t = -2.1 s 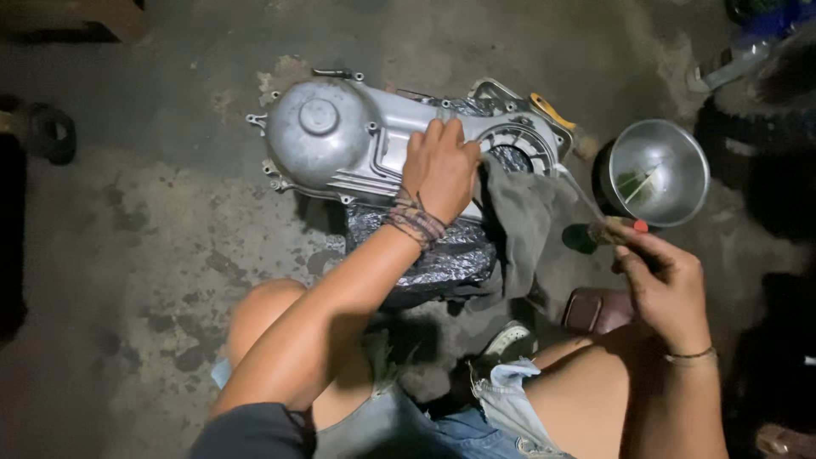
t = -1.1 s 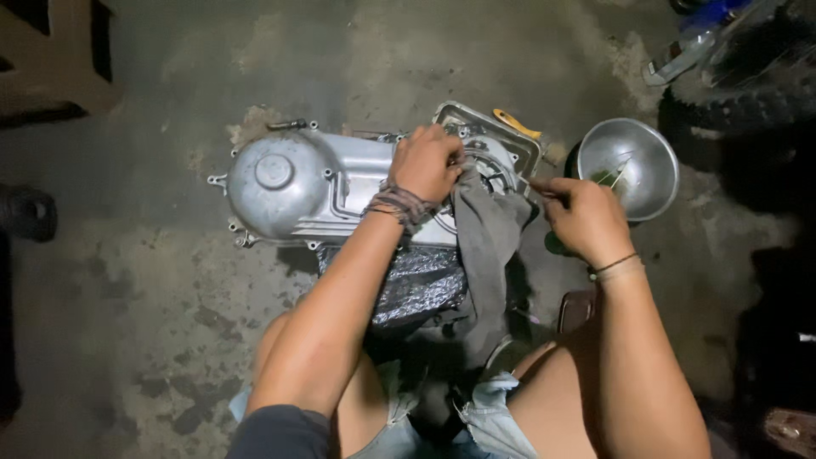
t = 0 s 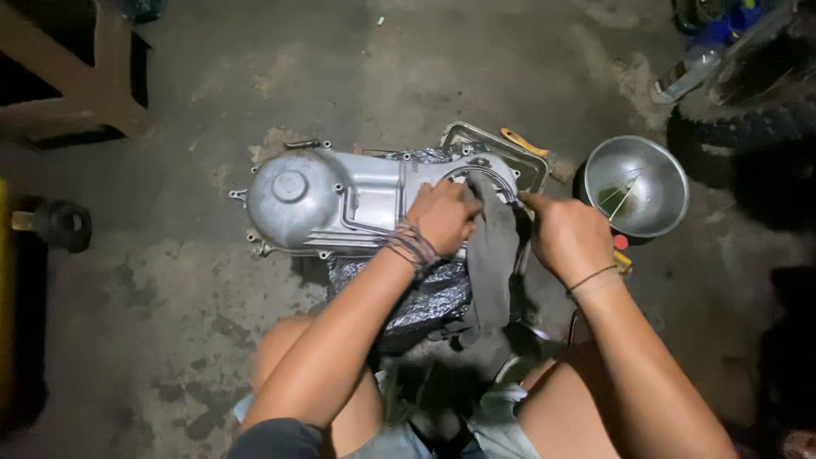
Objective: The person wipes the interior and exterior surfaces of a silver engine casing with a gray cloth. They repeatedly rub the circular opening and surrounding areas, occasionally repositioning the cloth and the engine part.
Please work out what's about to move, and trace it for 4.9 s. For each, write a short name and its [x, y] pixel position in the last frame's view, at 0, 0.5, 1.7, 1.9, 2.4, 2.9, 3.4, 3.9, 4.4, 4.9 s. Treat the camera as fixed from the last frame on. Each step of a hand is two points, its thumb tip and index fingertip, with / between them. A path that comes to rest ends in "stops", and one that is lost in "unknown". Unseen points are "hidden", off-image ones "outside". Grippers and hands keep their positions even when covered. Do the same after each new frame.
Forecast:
gray cloth: [492, 245] [492, 252] [474, 255] [488, 253] [480, 242] [482, 251] [493, 246] [485, 266] stops
yellow-handled screwdriver: [561, 223] [588, 214] [521, 189] [493, 151] [486, 132] [550, 198] [545, 202] [470, 151] [580, 187] [554, 235]
left hand: [473, 230]/[473, 217] [446, 206]/[467, 187] [446, 177]/[443, 172] [439, 179]/[447, 174] [446, 179]/[444, 191] [438, 190]/[442, 179] [437, 184]/[442, 182] [436, 176]/[437, 184] [435, 189]/[440, 188] [427, 185]/[434, 177]
right hand: [540, 222]/[519, 202] [548, 216]/[546, 210] [485, 196]/[501, 199] [459, 171]/[477, 173] [459, 162]/[470, 157] [528, 208]/[505, 188] [534, 208]/[522, 194] [452, 171]/[463, 172] [556, 199]/[567, 195] [536, 234]/[509, 200]

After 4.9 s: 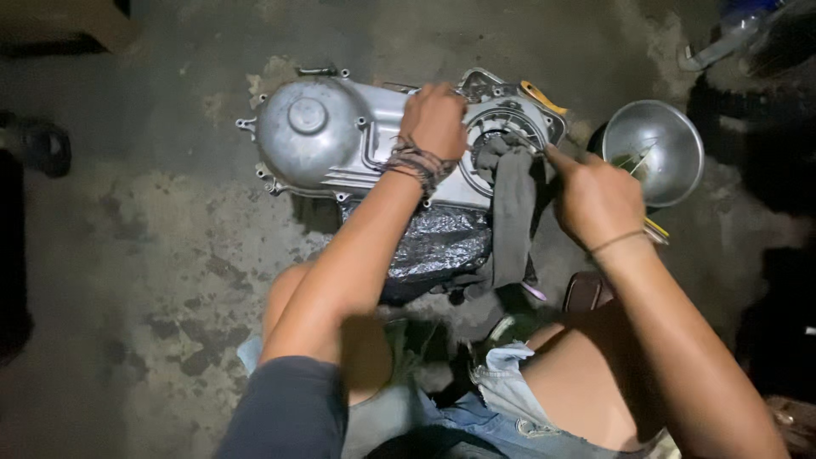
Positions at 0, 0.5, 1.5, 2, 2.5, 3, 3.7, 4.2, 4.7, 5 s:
gray cloth: [514, 210] [515, 210] [510, 219] [499, 210] [495, 210] [506, 215] [515, 214] [503, 211] [505, 221] [517, 203]
yellow-handled screwdriver: [593, 189] [593, 196] [556, 185] [539, 176] [528, 174] [554, 180] [568, 182] [568, 186] [550, 137] [588, 106]
left hand: [456, 126]/[464, 119] [486, 152]/[481, 145] [475, 131]/[477, 119] [467, 136]/[475, 122] [470, 136]/[477, 120] [466, 134]/[474, 127] [492, 119]/[491, 116] [486, 119]/[480, 104] [481, 132]/[482, 126] [469, 134]/[477, 129]
right hand: [574, 187]/[548, 148] [565, 192]/[544, 178] [542, 186]/[514, 165] [536, 183]/[515, 145] [525, 190]/[506, 166] [543, 193]/[516, 154] [554, 190]/[536, 159] [532, 160]/[529, 154] [510, 138]/[515, 141] [537, 118]/[551, 124]

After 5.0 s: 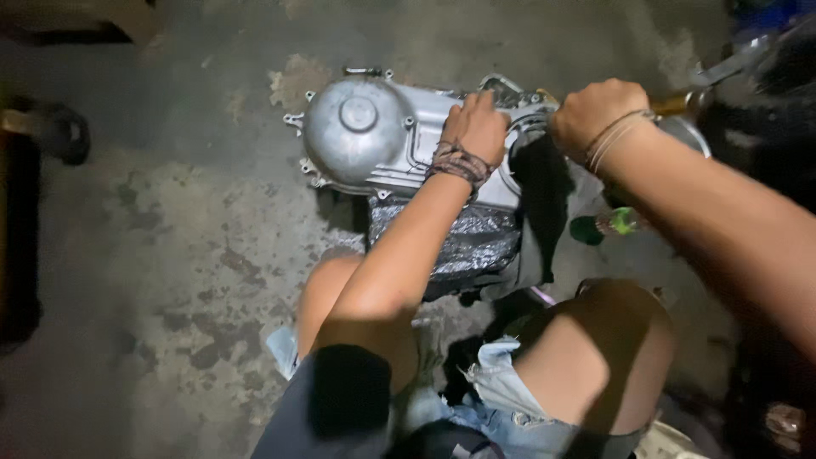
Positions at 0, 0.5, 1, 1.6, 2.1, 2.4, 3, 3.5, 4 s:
gray cloth: [542, 204] [538, 218] [537, 216] [544, 212] [536, 216] [529, 221] [543, 223] [550, 222] [542, 227]
yellow-handled screwdriver: [618, 112] [608, 208] [593, 195] [608, 191] [577, 188] [567, 192] [598, 205] [623, 200] [601, 215]
left hand: [494, 136]/[502, 132] [496, 135]/[502, 128] [498, 133]/[495, 126] [528, 125]/[525, 125] [513, 142]/[511, 126] [512, 142]/[514, 129] [517, 168]/[506, 162] [537, 168]/[522, 153] [499, 139]/[487, 126]
right hand: [568, 122]/[578, 129] [593, 199]/[594, 204] [578, 205]/[560, 173] [594, 186]/[582, 158] [566, 187]/[547, 165] [558, 196]/[536, 180] [599, 210]/[577, 187] [611, 197]/[590, 169] [582, 204]/[561, 183]

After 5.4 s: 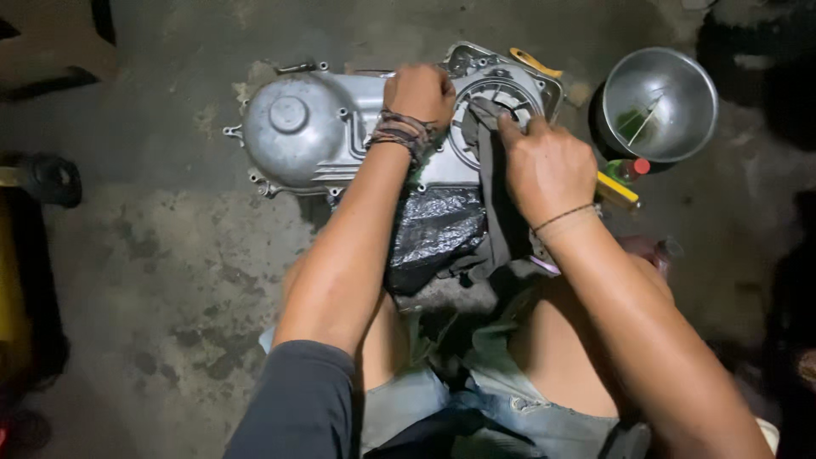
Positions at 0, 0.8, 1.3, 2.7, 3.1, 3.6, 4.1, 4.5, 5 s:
gray cloth: [496, 189] [491, 185] [488, 182] [484, 189] [484, 190] [493, 186] [487, 185] [476, 188] [473, 189]
yellow-handled screwdriver: [561, 156] [552, 168] [545, 167] [538, 166] [506, 144] [550, 170] [547, 171] [532, 162] [533, 155]
left hand: [445, 92]/[445, 101] [459, 105]/[452, 98] stops
right hand: [519, 147]/[502, 118] [519, 157]/[502, 126] [517, 155]/[501, 120] [499, 139]/[502, 138] [502, 163]/[485, 152] [522, 167]/[498, 143] [516, 159]/[497, 127] [487, 130]/[492, 123] [484, 116]/[497, 133]

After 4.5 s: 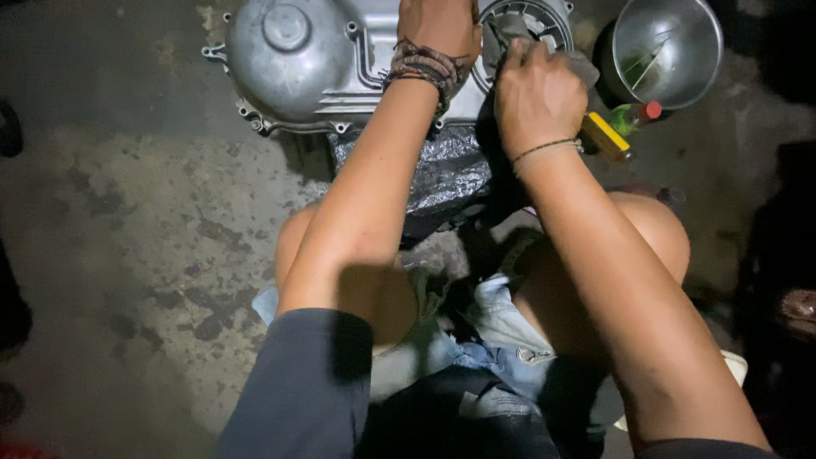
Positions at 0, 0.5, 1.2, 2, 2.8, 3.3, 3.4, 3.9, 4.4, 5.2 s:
gray cloth: [497, 128] [493, 129] [507, 126] [514, 112] [513, 128] [513, 138] [515, 137] [522, 120] [526, 128] [525, 139]
yellow-handled screwdriver: [564, 97] [563, 89] [576, 95] [574, 116] [581, 76] [588, 97] [595, 105] [598, 96] [585, 88] [573, 88]
left hand: [479, 36]/[472, 30] [476, 36]/[476, 27] [467, 30]/[474, 32] [470, 26]/[471, 27] [471, 29]/[474, 28] [472, 24]/[473, 23] [468, 28]/[471, 25] [463, 21]/[472, 29] [468, 28]/[470, 25] [465, 31]/[467, 28]
right hand: [516, 58]/[519, 51] [512, 41]/[523, 64] [528, 58]/[533, 62] [552, 111]/[526, 59] [510, 46]/[541, 48] [516, 89]/[534, 81] [522, 91]/[523, 82] [560, 93]/[534, 53] [552, 79]/[526, 55] [541, 80]/[513, 70]

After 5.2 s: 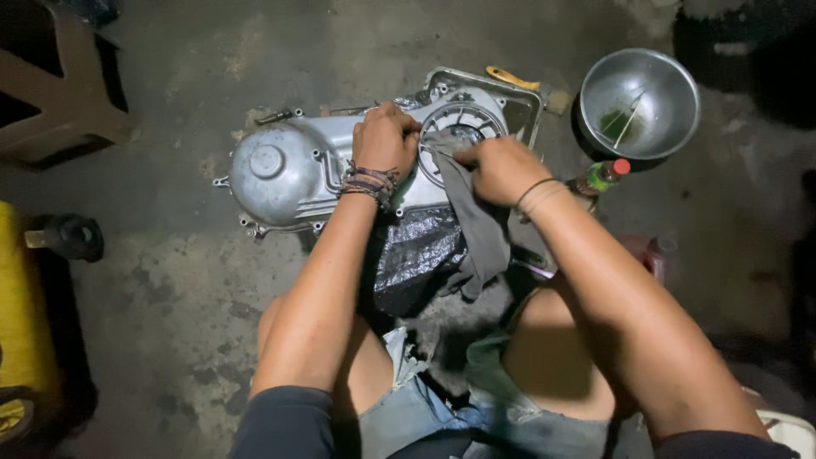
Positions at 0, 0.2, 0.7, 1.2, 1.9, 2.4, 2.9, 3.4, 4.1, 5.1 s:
yellow-handled screwdriver: [510, 170] [526, 168] [518, 168] [481, 162] [473, 149] [504, 176] [522, 165] [531, 161] [522, 171] [521, 170]
right hand: [479, 168]/[457, 162] [483, 164]/[464, 156] [481, 166]/[462, 152] [473, 168]/[451, 148] [463, 163]/[445, 154] [488, 164]/[466, 162] [490, 163]/[455, 139] [486, 170]/[456, 159] [483, 169]/[453, 148] [485, 167]/[453, 149]

